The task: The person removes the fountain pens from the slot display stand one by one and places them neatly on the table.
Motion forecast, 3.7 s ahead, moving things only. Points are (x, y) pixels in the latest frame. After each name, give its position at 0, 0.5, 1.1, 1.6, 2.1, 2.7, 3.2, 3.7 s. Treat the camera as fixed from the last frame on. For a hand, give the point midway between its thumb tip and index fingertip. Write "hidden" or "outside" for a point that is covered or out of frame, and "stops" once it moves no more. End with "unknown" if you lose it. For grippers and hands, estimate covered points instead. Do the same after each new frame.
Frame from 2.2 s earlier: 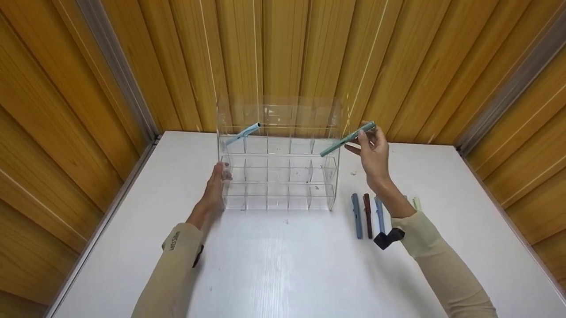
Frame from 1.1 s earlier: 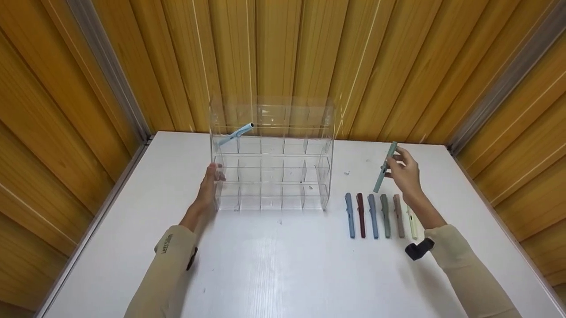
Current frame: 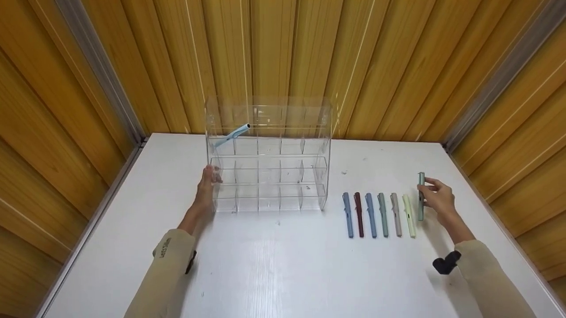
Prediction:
dark green fountain pen: (421, 196) (420, 207) (422, 215) stops
left hand: (218, 171) (218, 171) (218, 170) (218, 171) (218, 173) (218, 172) (216, 169) (216, 159)
right hand: (425, 184) (424, 195) (424, 204) (423, 206) (429, 204) (408, 189) (377, 186) (343, 163)

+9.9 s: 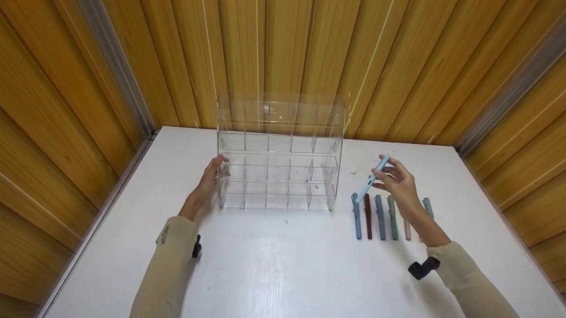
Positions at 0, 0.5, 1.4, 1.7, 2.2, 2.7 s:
light blue fountain pen: (372, 178) (396, 184) (436, 198) (446, 203) (458, 217) (448, 221)
right hand: (381, 166) (405, 171) (443, 185) (453, 189) (462, 204) (449, 209)

